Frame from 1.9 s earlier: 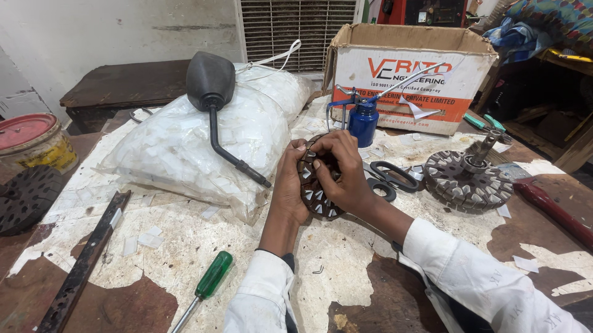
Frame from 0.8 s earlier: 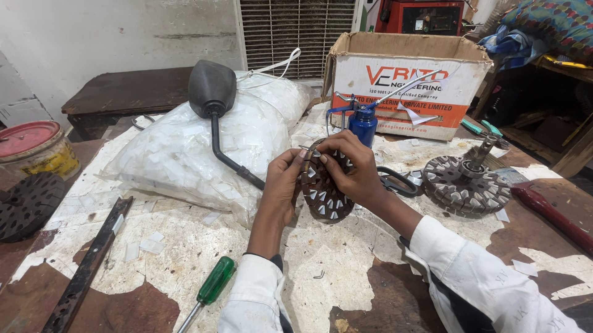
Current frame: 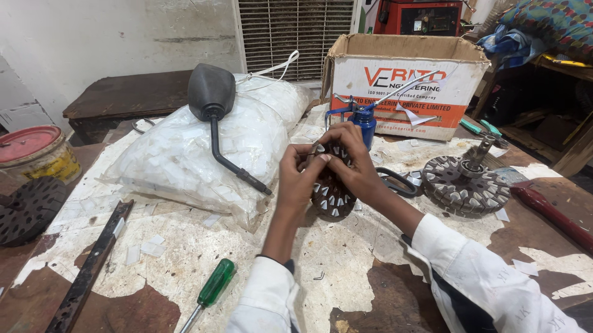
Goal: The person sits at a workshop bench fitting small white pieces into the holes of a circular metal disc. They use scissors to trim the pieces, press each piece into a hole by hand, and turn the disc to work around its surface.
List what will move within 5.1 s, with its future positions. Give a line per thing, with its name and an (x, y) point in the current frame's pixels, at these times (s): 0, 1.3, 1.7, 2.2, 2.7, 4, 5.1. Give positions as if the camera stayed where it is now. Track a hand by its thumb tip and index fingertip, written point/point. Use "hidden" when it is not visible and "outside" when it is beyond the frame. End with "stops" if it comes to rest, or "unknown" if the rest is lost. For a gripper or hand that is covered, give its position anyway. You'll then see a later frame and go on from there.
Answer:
slotted metal disc with shaft and white inserts: (332, 185) (339, 184) (338, 183) (341, 180) (387, 187) (383, 186) (381, 187)
left hand: (325, 155)/(317, 149) (316, 151)/(313, 164) (306, 148)/(311, 157) (320, 143)/(330, 148) (388, 165)/(380, 154) (382, 161)/(373, 157) (372, 157)/(369, 159)
right hand: (327, 158)/(324, 142) (319, 146)/(313, 141) (324, 143)/(311, 140) (345, 124)/(330, 138) (383, 121)/(382, 143) (379, 121)/(377, 143) (376, 122)/(375, 144)

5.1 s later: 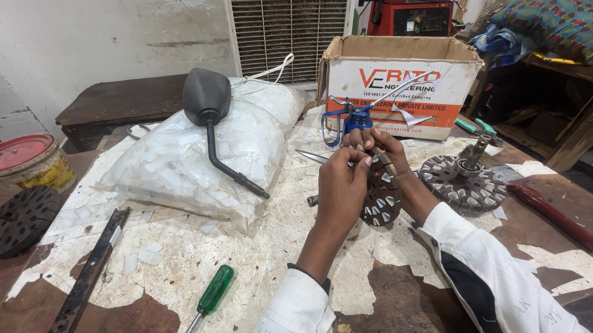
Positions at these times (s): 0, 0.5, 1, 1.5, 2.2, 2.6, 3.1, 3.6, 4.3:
slotted metal disc with shaft and white inserts: (377, 189) (340, 183) (336, 185) (337, 185) (337, 184) (340, 186) (351, 169) (337, 166) (333, 168)
left hand: (368, 158)/(365, 161) (321, 146)/(329, 158) (310, 156)/(317, 152) (306, 156)/(320, 152) (315, 150)/(317, 150) (329, 150)/(317, 152) (364, 164)/(341, 153) (347, 158)/(328, 154) (350, 163)/(326, 152)
right hand: (371, 124)/(370, 146) (331, 135)/(323, 145) (328, 152)/(315, 143) (323, 149)/(315, 140) (331, 148)/(316, 140) (330, 148)/(329, 137) (360, 141)/(362, 136) (343, 151)/(331, 135) (337, 148)/(325, 135)

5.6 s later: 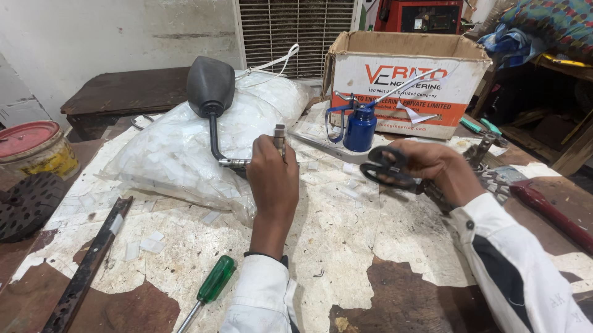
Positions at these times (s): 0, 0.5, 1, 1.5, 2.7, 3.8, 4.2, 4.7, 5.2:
large black-handled scissors: (361, 162) (309, 138) (329, 95) (325, 129) (314, 121) (319, 135) stops
right hand: (375, 152)/(364, 160) (313, 169)/(297, 144) (326, 143)/(331, 93) (349, 178)/(331, 113) (342, 174)/(321, 113) (354, 195)/(328, 127) (356, 191)/(326, 122) (355, 177)/(321, 123) (347, 185)/(327, 122)

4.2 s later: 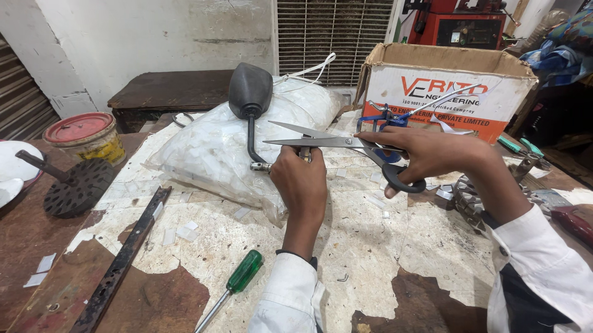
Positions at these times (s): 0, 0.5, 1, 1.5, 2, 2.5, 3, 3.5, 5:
slotted metal disc with shaft and white inserts: (305, 158) (302, 159) (307, 158) (308, 159) (311, 156) (322, 158) (326, 159) (328, 159) (357, 177)
large black-handled scissors: (352, 142) (353, 142) (351, 142) (351, 140) (357, 151) (374, 193) (374, 193) (374, 193) (382, 185)
left hand: (313, 146)/(302, 153) (313, 141)/(302, 147) (319, 145)/(308, 150) (320, 146)/(306, 146) (322, 144)/(305, 144) (310, 134)/(311, 148) (315, 134)/(314, 149) (317, 136)/(319, 151) (384, 178)/(355, 173)
right hand: (384, 202)/(359, 131) (384, 188)/(354, 131) (376, 195)/(360, 131) (378, 190)/(365, 134) (374, 195)/(376, 163) (327, 155)/(322, 156) (331, 154)/(330, 156) (331, 156)/(335, 159) (388, 203)/(375, 172)

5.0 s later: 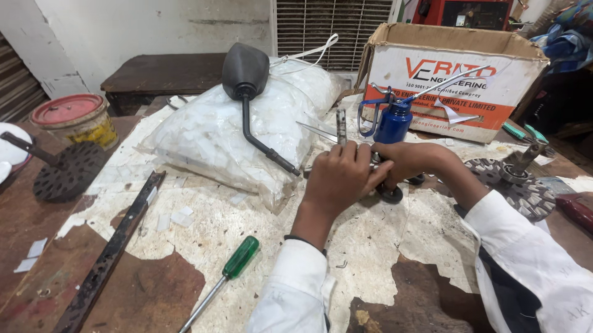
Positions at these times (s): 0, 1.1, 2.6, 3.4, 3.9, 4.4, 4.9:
slotted metal disc with shaft and white inserts: (357, 162) (339, 153) (332, 147) stops
large black-handled scissors: (382, 171) (367, 108) (378, 134) (372, 133) (369, 135) (370, 133) (371, 130)
left hand: (385, 163)/(355, 158) (346, 143)/(325, 134) (335, 132)/(320, 129) (334, 131)/(320, 128) (334, 131)/(320, 126) (333, 131)/(319, 129) (332, 132)/(321, 131)
right hand: (388, 189)/(375, 158) (370, 163)/(380, 112) (381, 195)/(411, 168) (374, 190)/(403, 164) (370, 193)/(403, 170) (370, 190)/(400, 169) (372, 185)/(400, 167)

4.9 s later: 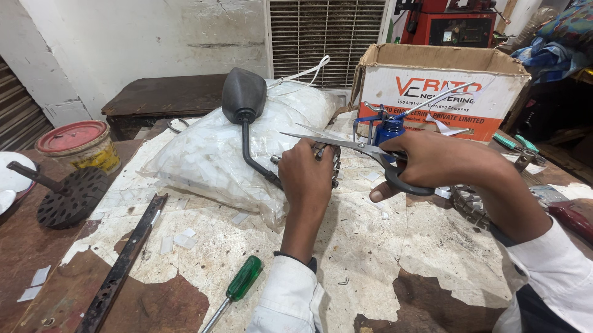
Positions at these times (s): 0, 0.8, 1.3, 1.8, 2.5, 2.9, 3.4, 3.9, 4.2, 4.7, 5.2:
slotted metal disc with shaft and white inserts: (327, 161) (329, 161) (330, 163) (331, 163) (329, 193) (336, 194) (336, 193) (335, 193) (336, 193) (341, 193) (344, 194)
large black-handled scissors: (365, 148) (366, 148) (360, 147) (375, 191) (369, 200) stops
left hand: (329, 149)/(318, 149) (330, 147)/(317, 147) (334, 147)/(319, 146) (332, 153)/(319, 158) (319, 151)/(328, 151) (326, 155)/(331, 155) (328, 155)/(330, 158) (328, 155)/(331, 155) (331, 155)/(334, 157) (337, 155)/(341, 160) (339, 157)/(342, 165)
right hand: (370, 200)/(396, 181) (371, 199)/(386, 163) (364, 191)/(373, 156) (400, 214)/(388, 193) (337, 153)/(323, 152) (344, 155)/(323, 149) (346, 158)/(333, 153) (347, 156)/(334, 153) (348, 158)/(332, 153) (355, 157)/(337, 154) (357, 158)/(337, 157)

